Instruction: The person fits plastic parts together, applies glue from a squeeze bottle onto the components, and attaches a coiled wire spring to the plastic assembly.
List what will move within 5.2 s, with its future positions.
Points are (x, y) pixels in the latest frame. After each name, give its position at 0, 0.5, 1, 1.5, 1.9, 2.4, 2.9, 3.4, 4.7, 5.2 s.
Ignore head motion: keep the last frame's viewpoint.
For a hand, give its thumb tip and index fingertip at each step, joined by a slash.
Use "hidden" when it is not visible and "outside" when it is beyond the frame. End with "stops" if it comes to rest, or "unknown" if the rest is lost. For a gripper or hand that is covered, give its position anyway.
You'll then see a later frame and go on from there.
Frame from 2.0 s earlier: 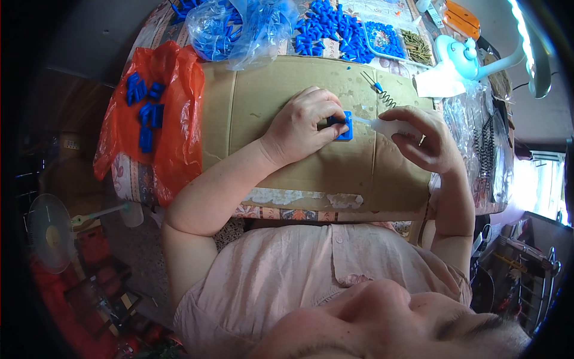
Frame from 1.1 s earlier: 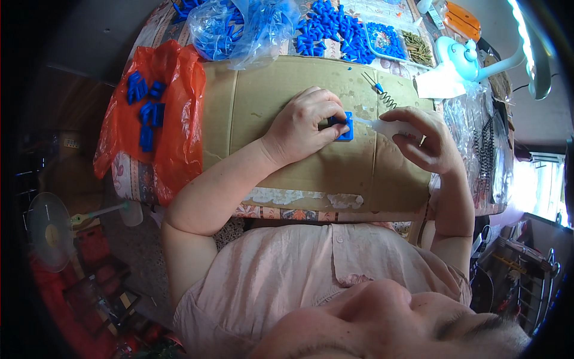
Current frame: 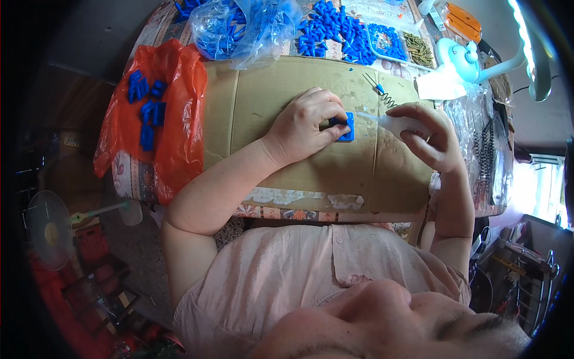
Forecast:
white glue squeeze bottle: (403, 127) (424, 108) (422, 85) (415, 88) (415, 88) (415, 88) (415, 88) (415, 88) (415, 88) hidden
black coiled wire spring with blue ends: (391, 103) (391, 103) (391, 103) (391, 103) (394, 106) (382, 124) (382, 149) (404, 167) (392, 109) (386, 110)
left hand: (344, 128)/(340, 121) (343, 127)/(339, 120) (340, 128)/(337, 121) (342, 127)/(339, 118) (340, 129)/(344, 114) (341, 111)/(350, 92) (344, 133)/(353, 122) (358, 158)/(361, 147) (349, 138)/(343, 107) (347, 139)/(343, 115)
right hand: (404, 137)/(393, 112) (421, 121)/(412, 85) (413, 92)/(418, 77) (419, 104)/(429, 97) (402, 124)/(410, 115) (395, 141)/(396, 136) (404, 163)/(399, 168) (373, 163)/(370, 146) (366, 121)/(373, 115) (363, 123)/(366, 115)

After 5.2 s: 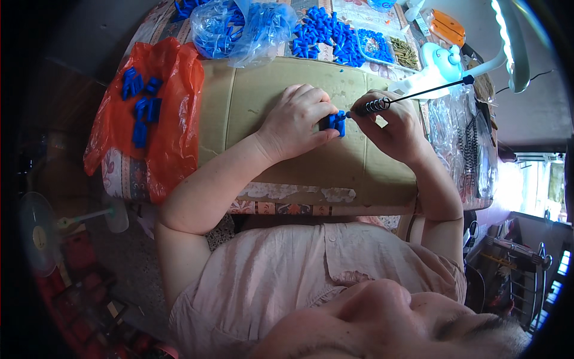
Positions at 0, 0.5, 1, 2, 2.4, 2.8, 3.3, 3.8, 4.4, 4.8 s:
black coiled wire spring with blue ends: (375, 106) (371, 104) (371, 100) (376, 103) (366, 102) (375, 98) (376, 99) (372, 99) (365, 99) (359, 99)
left hand: (338, 135)/(334, 113) (335, 134)/(332, 115) (333, 133)/(333, 115) (335, 134)/(335, 116) (334, 133)/(332, 116) (337, 135)/(331, 117) (339, 135)/(330, 116) (340, 136)/(330, 116) (342, 119)/(340, 108) (341, 118)/(338, 107)

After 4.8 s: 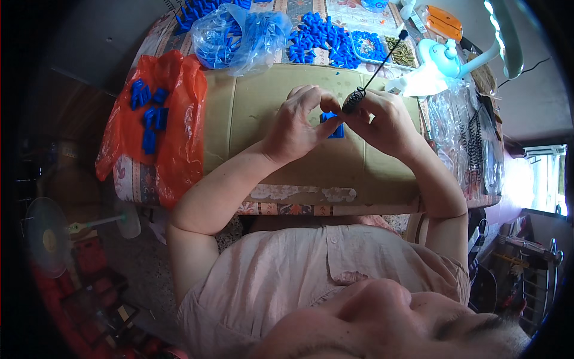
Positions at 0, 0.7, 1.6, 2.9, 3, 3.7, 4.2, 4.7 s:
blue plastic base block: (332, 125) (332, 125) (336, 129) (426, 63) stops
black coiled wire spring with blue ends: (354, 100) (354, 96) (320, 93) (411, 0) stops
left hand: (338, 119)/(334, 108) (340, 118)/(340, 113) (330, 115)/(328, 112) (416, 33)/(416, 29) stops
right hand: (341, 116)/(355, 112) (341, 112)/(357, 109) (333, 126)/(332, 118) (419, 51)/(418, 52) stops

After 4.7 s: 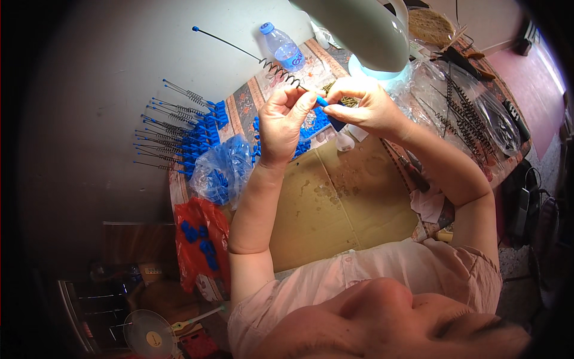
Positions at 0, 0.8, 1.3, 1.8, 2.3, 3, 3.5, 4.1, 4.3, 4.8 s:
blue plastic base block: (335, 120) (335, 120) (336, 122) (335, 123) (335, 126) (334, 128) (334, 130) (336, 132) stops
left hand: (309, 96)/(313, 92) (311, 97)/(313, 92) (310, 97)/(314, 94) (309, 97)/(313, 94) (308, 100)/(313, 97) (308, 102)/(313, 98) (308, 104)/(313, 100) (310, 106)/(316, 102) stops
right hand: (328, 112)/(330, 110) (328, 111)/(329, 110) (328, 112)/(330, 110) (327, 112)/(330, 112) (325, 119)/(328, 114) (324, 120)/(328, 116) (324, 122)/(329, 118) stops

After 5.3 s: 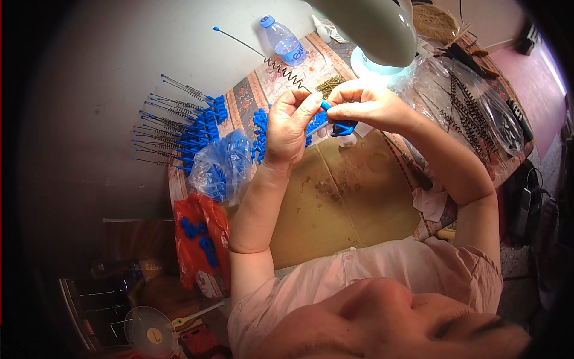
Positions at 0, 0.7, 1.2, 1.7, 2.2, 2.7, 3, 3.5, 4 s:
black coiled wire spring with blue ends: (284, 73) (281, 70) (274, 85) (269, 107) (268, 118) (268, 121) (270, 101) (277, 86) (279, 83)
left hand: (312, 100)/(313, 95) (313, 99)/(313, 94) (313, 110)/(310, 103) (316, 117)/(313, 105) (318, 123)/(315, 112) (318, 126)/(317, 115) (313, 122)/(316, 113) (314, 112)/(319, 105) (315, 110)/(320, 103)
right hand: (330, 113)/(327, 118) (332, 112)/(327, 115) (328, 120)/(329, 114) (335, 118)/(343, 116) (336, 124)/(339, 120) (330, 122)/(341, 123) (328, 126)/(337, 123) (328, 124)/(335, 119) (327, 120)/(335, 119)

